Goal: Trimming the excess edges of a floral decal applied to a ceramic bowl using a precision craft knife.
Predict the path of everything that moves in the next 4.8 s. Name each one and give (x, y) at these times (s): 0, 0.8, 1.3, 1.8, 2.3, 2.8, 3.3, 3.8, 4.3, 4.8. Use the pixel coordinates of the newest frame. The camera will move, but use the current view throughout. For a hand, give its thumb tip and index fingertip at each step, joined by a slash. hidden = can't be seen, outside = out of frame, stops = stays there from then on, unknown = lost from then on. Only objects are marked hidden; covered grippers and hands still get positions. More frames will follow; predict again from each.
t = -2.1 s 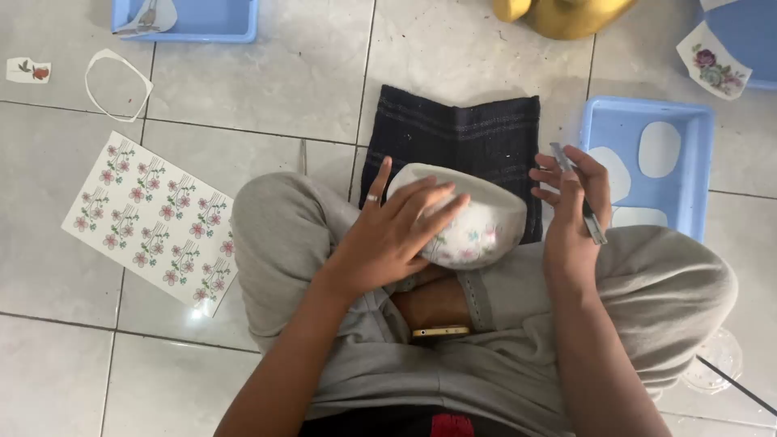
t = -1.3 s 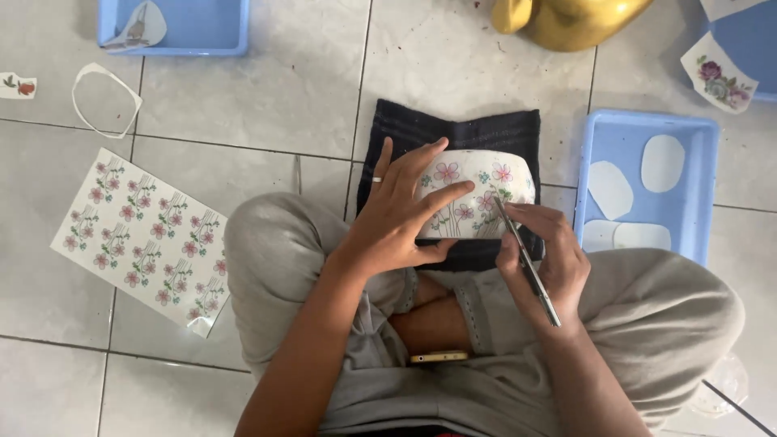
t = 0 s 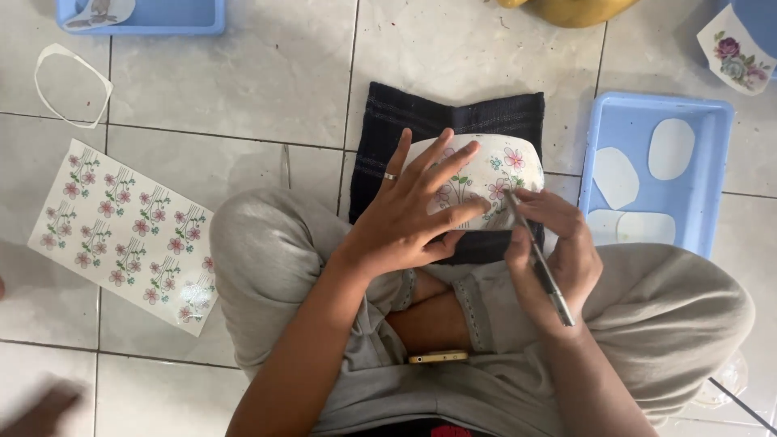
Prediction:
metal craft knife: (539, 257) (510, 254) (500, 260) (492, 266) (485, 271) (480, 274) (494, 270) (492, 269) (489, 279) (501, 288)
left hand: (465, 223)/(481, 206) (463, 217)/(481, 186) (474, 222)/(486, 183) (476, 223)/(482, 182) (472, 219)/(478, 181) (477, 233)/(480, 182) (471, 238)/(481, 181) (471, 230)/(471, 174) (469, 230)/(473, 180) (469, 221)/(471, 189)
right hand: (520, 227)/(528, 211) (497, 221)/(494, 215) (490, 224)/(492, 223) (484, 230)/(492, 233) (479, 237)/(488, 238) (479, 239)/(486, 239) (484, 234)/(487, 227) (483, 231)/(485, 229) (474, 239)/(479, 238) (487, 252)/(486, 244)

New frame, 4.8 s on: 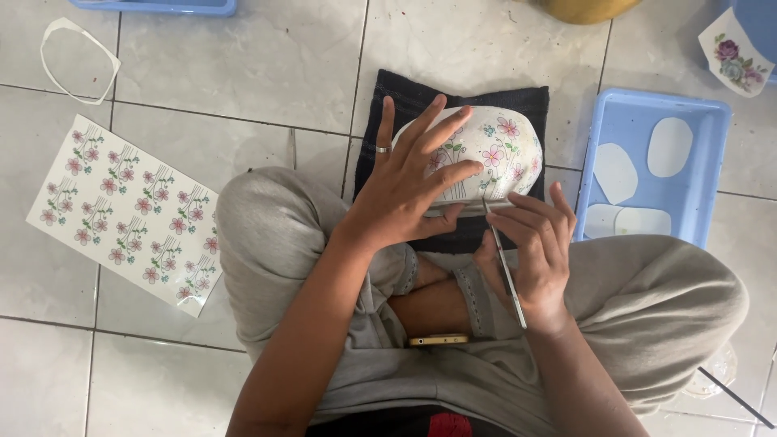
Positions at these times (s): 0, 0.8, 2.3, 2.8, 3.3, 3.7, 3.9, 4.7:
metal craft knife: (504, 262) (535, 237) (505, 245) (510, 254) (502, 251) (509, 245) (510, 240) (514, 248)
left hand: (474, 199)/(477, 166) (468, 195)/(464, 190) (464, 197)/(465, 186) (463, 199)/(466, 185) (459, 195)/(472, 183) (461, 196)/(471, 186) (462, 195)/(473, 187) (462, 195)/(468, 192)
right hand: (490, 228)/(491, 220) (509, 214)/(516, 202) (491, 214)/(492, 221) (493, 220)/(498, 223) (483, 220)/(483, 214) (490, 212)/(489, 205) stops

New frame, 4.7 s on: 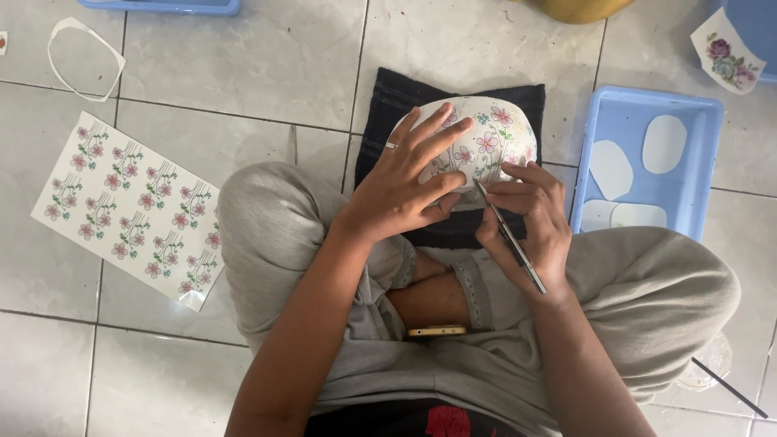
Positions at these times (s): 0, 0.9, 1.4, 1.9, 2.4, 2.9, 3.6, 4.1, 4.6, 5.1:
white ceramic bowl with floral decals: (467, 153) (469, 161) (452, 192) (456, 185) (459, 205) (459, 216) (482, 170) (485, 168) (484, 167) (474, 170)
metal craft knife: (510, 237) (579, 210) (522, 210) (528, 202) (527, 218) (508, 241) (551, 173) (557, 173) (553, 171) (543, 174)
left hand: (459, 188)/(466, 183) (466, 197)/(479, 199) (458, 242)/(450, 249) (446, 214)/(471, 215) (439, 236)/(440, 229) (403, 200)/(410, 196) (438, 106)/(457, 84) (463, 150)/(457, 136) (491, 222)/(517, 177) (479, 217)/(510, 166)
right hand: (488, 207)/(489, 199) (572, 176)/(565, 141) (465, 240)/(504, 162) (471, 235)/(514, 150) (478, 247)/(528, 169) (470, 267)/(521, 197) (504, 225)/(561, 121) (512, 224)/(565, 122) (508, 221)/(559, 120) (498, 221)/(552, 121)

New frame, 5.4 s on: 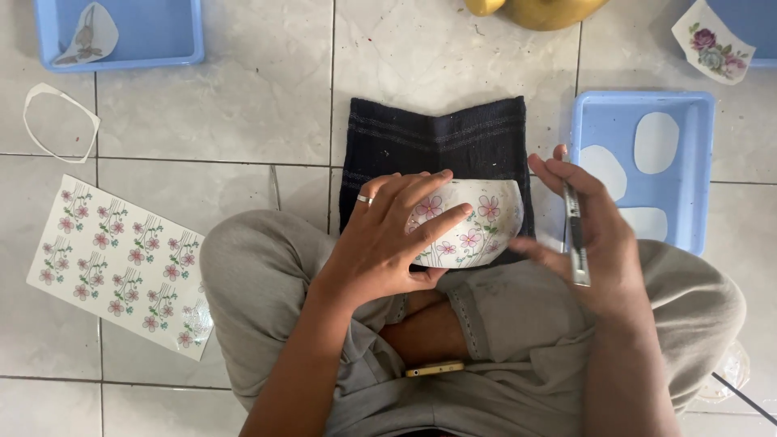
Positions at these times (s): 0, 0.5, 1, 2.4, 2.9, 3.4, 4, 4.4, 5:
white ceramic bowl with floral decals: (453, 223) (451, 218) (445, 228) (440, 230) (440, 230) (440, 230) (440, 229) (441, 229) (440, 212)
metal craft knife: (574, 222) (602, 223) (559, 187) (540, 195) (540, 193) (540, 194) (541, 193) (546, 189) (606, 208)
left hand: (442, 261)/(467, 209) (437, 257)/(456, 200) (417, 271)/(445, 215) (403, 272)/(435, 224) (406, 272)/(438, 223) (405, 272)/(438, 222) (408, 272)/(442, 222) (409, 271)/(443, 221) (417, 259)/(427, 183)
right hand: (515, 253)/(554, 166) (577, 188)/(588, 170) (516, 193)/(502, 201) (498, 206)/(488, 223) (499, 203)/(491, 219) (500, 202)/(489, 214) (499, 203)/(488, 214) (502, 198)/(493, 205) (580, 180)/(548, 174)

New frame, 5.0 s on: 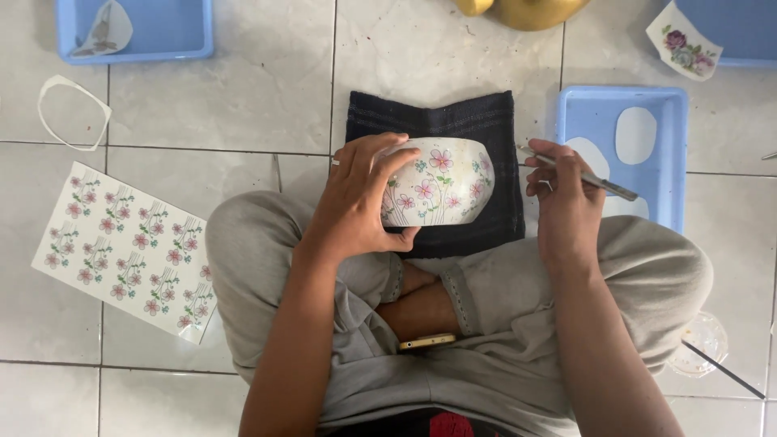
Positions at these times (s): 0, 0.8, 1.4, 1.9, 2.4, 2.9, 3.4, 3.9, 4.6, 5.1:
white ceramic bowl with floral decals: (432, 182) (422, 194) (424, 198) (437, 211) (449, 235) (449, 233) (443, 202) (442, 160) (436, 213) (431, 222)
metal craft knife: (583, 175) (471, 253) (507, 263) (535, 245) (546, 264) (548, 258) (581, 203) (570, 191) (628, 182) (596, 177)
left hand: (412, 230)/(420, 152) (410, 233)/(390, 147) (416, 237)/(387, 143) (432, 249)/(390, 158) (443, 275)/(413, 177) (441, 281)/(414, 171) (433, 245)/(412, 138) (452, 210)/(404, 103) (458, 248)/(466, 203) (441, 260)/(444, 217)
right hand: (559, 149)/(531, 147) (468, 243)/(442, 220) (503, 241)/(483, 208) (523, 223)/(523, 187) (530, 237)/(526, 202) (534, 222)/(524, 192) (573, 178)/(560, 153) (553, 172)/(547, 156) (608, 155)/(580, 163) (592, 157)/(553, 152)

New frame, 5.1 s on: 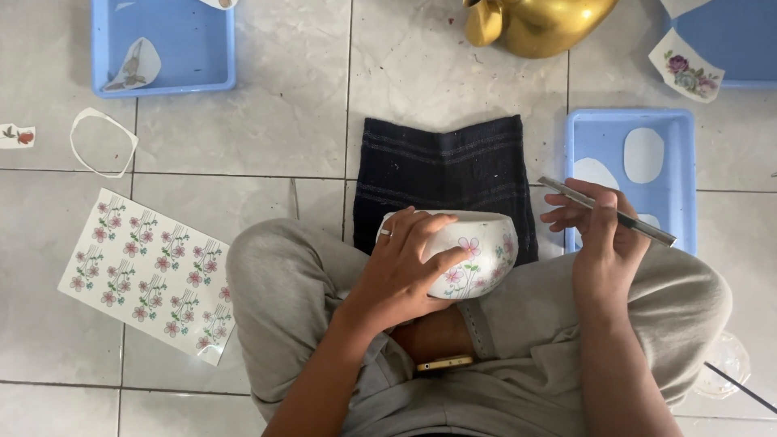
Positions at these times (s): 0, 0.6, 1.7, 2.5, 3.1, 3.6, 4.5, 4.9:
white ceramic bowl with floral decals: (450, 254) (449, 227) (450, 223) (449, 221) (446, 222) (442, 221) (447, 237) (447, 237)
metal craft knife: (609, 212) (652, 161) (548, 254) (547, 226) (579, 220) (536, 226) (525, 198) (518, 200)
left hand: (460, 289)/(464, 250) (463, 250)/(475, 258) (469, 259)/(462, 211) (446, 277)/(452, 225) (454, 251)/(457, 245) (458, 255)/(458, 240) (445, 273)/(450, 238) (443, 276)/(450, 240)
right hand: (605, 195)/(567, 188) (634, 161)/(626, 165) (518, 237)/(519, 224) (511, 222)/(501, 208) (542, 215)/(538, 214) (500, 240)/(501, 245) (499, 206)/(501, 209) (491, 209)/(489, 228)

